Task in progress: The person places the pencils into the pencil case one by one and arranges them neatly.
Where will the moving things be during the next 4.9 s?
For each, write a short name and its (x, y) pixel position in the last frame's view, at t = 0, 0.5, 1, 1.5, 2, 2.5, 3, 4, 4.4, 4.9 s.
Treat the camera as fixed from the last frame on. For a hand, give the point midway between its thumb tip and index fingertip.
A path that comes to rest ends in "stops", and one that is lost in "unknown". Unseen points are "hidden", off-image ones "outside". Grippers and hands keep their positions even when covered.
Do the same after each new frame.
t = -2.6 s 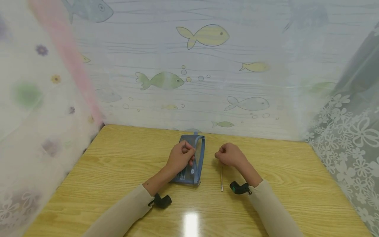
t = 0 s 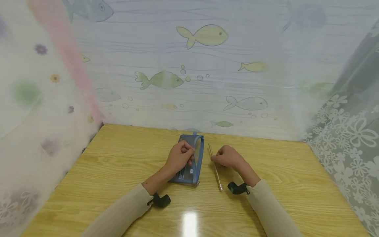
thin yellow pencil: (215, 167) (210, 165) (203, 161) (200, 159) (199, 159) (196, 158) hidden hidden hidden hidden
right hand: (215, 160) (211, 158) (204, 154) (200, 153) (198, 152) (197, 152) (198, 153) (203, 151) (214, 153) (228, 155)

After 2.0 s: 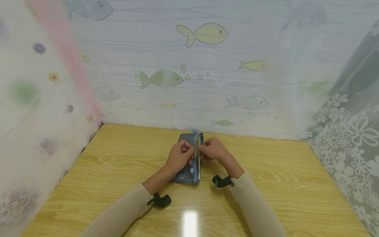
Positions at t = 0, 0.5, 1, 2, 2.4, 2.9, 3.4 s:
right hand: (198, 152) (197, 151) (198, 152) (204, 151) (214, 152) (228, 154) (231, 156)

